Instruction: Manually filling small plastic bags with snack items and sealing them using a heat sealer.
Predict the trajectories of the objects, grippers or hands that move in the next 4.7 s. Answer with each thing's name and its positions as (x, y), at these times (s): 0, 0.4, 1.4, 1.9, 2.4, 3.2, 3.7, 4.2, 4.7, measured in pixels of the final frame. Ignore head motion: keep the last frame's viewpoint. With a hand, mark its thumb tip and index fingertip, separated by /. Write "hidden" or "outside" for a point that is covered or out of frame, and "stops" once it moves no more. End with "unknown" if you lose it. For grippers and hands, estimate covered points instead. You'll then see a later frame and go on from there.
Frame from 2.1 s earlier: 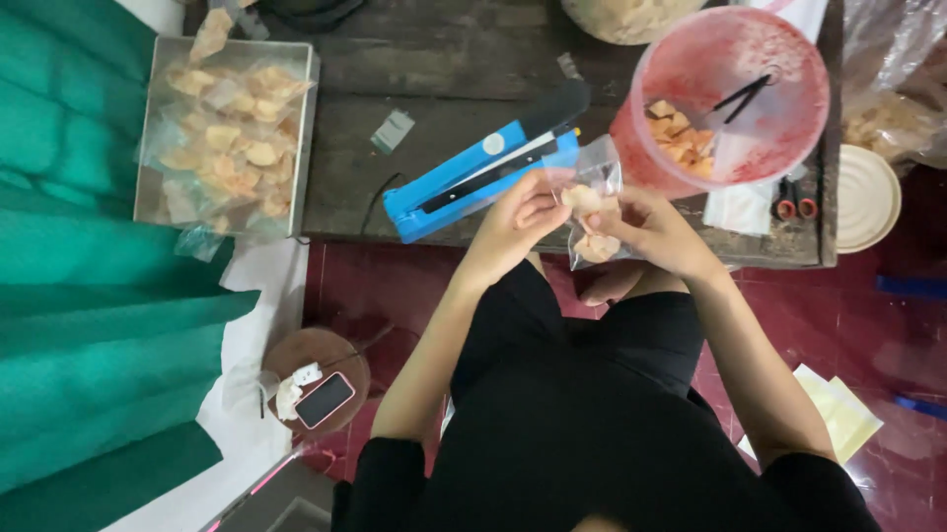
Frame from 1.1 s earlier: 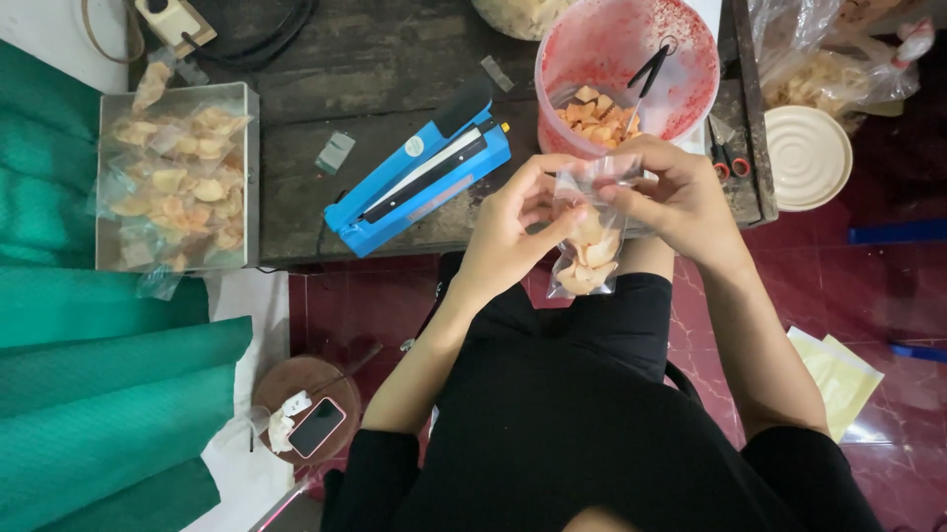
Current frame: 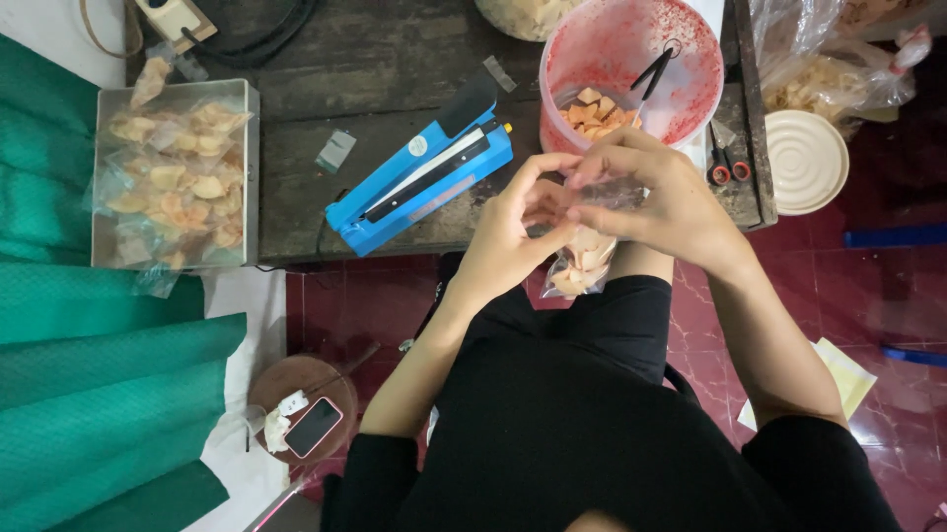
small clear bag filled with chips: (584, 248) (581, 249) (559, 228) (557, 223) (557, 215) (562, 217) (547, 182) (559, 188) (573, 157)
left hand: (586, 221)/(577, 159) (587, 228)/(574, 158) (553, 176)/(553, 171) (540, 169)/(545, 165) (541, 166)/(545, 173) (544, 173)/(540, 164) (527, 170)/(491, 135) (543, 169)/(535, 161) (585, 220)/(563, 162)
right hand: (569, 215)/(575, 186) (562, 212)/(566, 197) (605, 178)/(611, 169) (605, 175)/(609, 160) (602, 179)/(611, 172) (582, 197)/(581, 178) (538, 250)/(544, 194) (539, 231)/(553, 174) (585, 146)/(593, 130)

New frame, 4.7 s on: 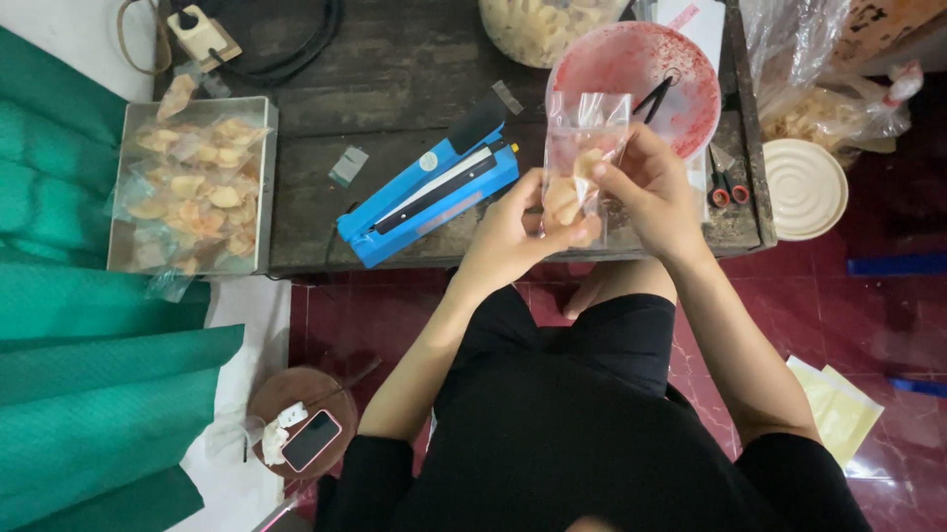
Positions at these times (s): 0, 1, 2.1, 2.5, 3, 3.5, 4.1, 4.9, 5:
small clear bag filled with chips: (577, 174) (242, 241) hidden hidden hidden hidden hidden hidden hidden
small empty clear plastic bag: hidden hidden hidden hidden hidden hidden hidden (787, 213) (804, 239)
left hand: (588, 234)/(568, 179) (244, 255)/(214, 253) (234, 288)/(180, 264) (386, 183)/(398, 81) (771, 235)/(806, 192) (708, 197)/(713, 154) (715, 175)/(737, 155) (775, 172)/(783, 134) (763, 178)/(785, 143)
right hand: (589, 164)/(597, 150) (293, 252)/(263, 200) (239, 255)/(183, 211) (569, 94)/(544, 37) (900, 145)/(871, 105) (730, 164)/(736, 132) (748, 165)/(744, 132) (831, 220)/(827, 218) (841, 247)/(842, 248)

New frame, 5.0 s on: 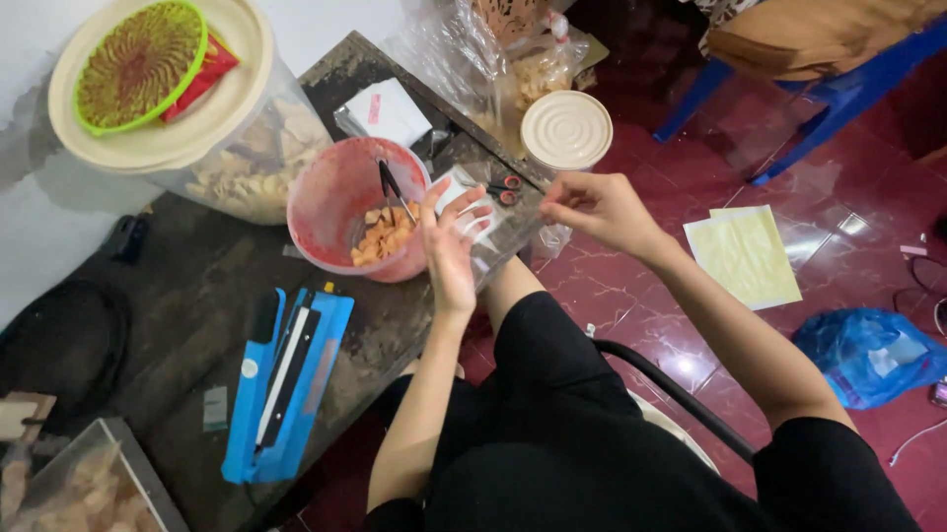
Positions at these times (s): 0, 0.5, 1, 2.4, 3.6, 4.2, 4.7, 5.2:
small empty clear plastic bag: (511, 229) (554, 286) (568, 304) (486, 252) (513, 249) (529, 273) (514, 268) (512, 244)
left hand: (432, 230)/(445, 183) (526, 288)/(500, 256) (524, 303)/(494, 273) (427, 255)/(411, 237) (507, 258)/(520, 242) (553, 283)/(540, 250) (558, 274)/(529, 227) (514, 256)/(505, 265)
right hand: (539, 212)/(542, 211) (602, 277)/(599, 266) (616, 315)/(617, 306) (538, 232)/(541, 202) (505, 263)/(517, 228) (526, 278)/(539, 249) (522, 265)/(530, 241) (525, 250)/(533, 235)

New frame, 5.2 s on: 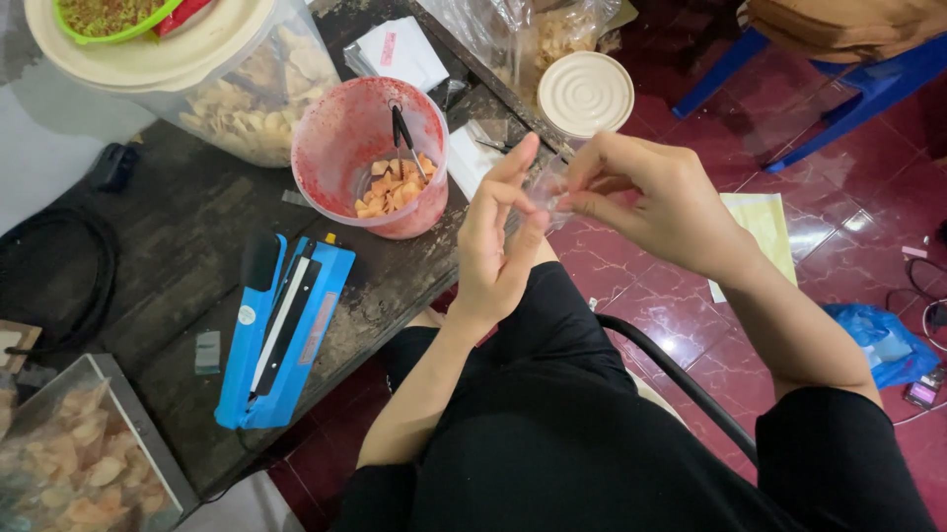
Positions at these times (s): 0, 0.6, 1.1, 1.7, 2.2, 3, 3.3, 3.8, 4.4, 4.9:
small empty clear plastic bag: (545, 195) (545, 194) (538, 219) (532, 249) (532, 241) (509, 229) (523, 231) (483, 219) (477, 229) (479, 234)
left hand: (547, 209)/(534, 218) (538, 216)/(523, 220) (589, 290)/(542, 203) (541, 252)/(545, 227) (550, 278)/(544, 233) (536, 222)/(510, 201) (523, 262)/(529, 187) (506, 234)/(482, 191) (489, 214)/(487, 191) (505, 241)/(499, 228)
right hand: (558, 204)/(569, 188) (565, 214)/(557, 220) (578, 217)/(569, 244) (564, 258)/(517, 252) (582, 248)/(570, 261) (553, 238)/(528, 236) (516, 270)/(527, 251) (493, 249)/(513, 220) (480, 252)/(505, 214) (474, 268)/(515, 222)

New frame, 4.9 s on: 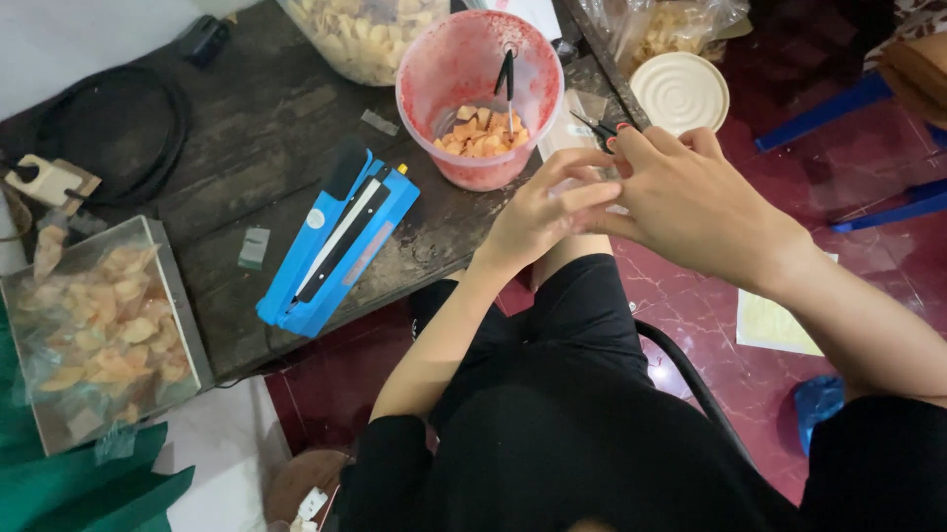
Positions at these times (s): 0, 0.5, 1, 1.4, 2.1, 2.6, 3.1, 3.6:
small empty clear plastic bag: (586, 195) (565, 213) (565, 227) (573, 235) (558, 215) (477, 128) (460, 69) (467, 63)
left hand: (605, 211)/(616, 192) (580, 215)/(570, 166) (593, 247)/(578, 178) (593, 256)/(589, 232) (570, 227)/(555, 215) (502, 138)/(455, 139) (440, 63)/(464, 49) (484, 82)/(474, 43)
right hand: (576, 227)/(624, 193) (621, 184)/(584, 189) (562, 234)/(570, 211) (574, 249)/(593, 203) (575, 224)/(562, 198) (517, 94)/(495, 72) (500, 116)/(499, 114) (495, 98)/(504, 105)

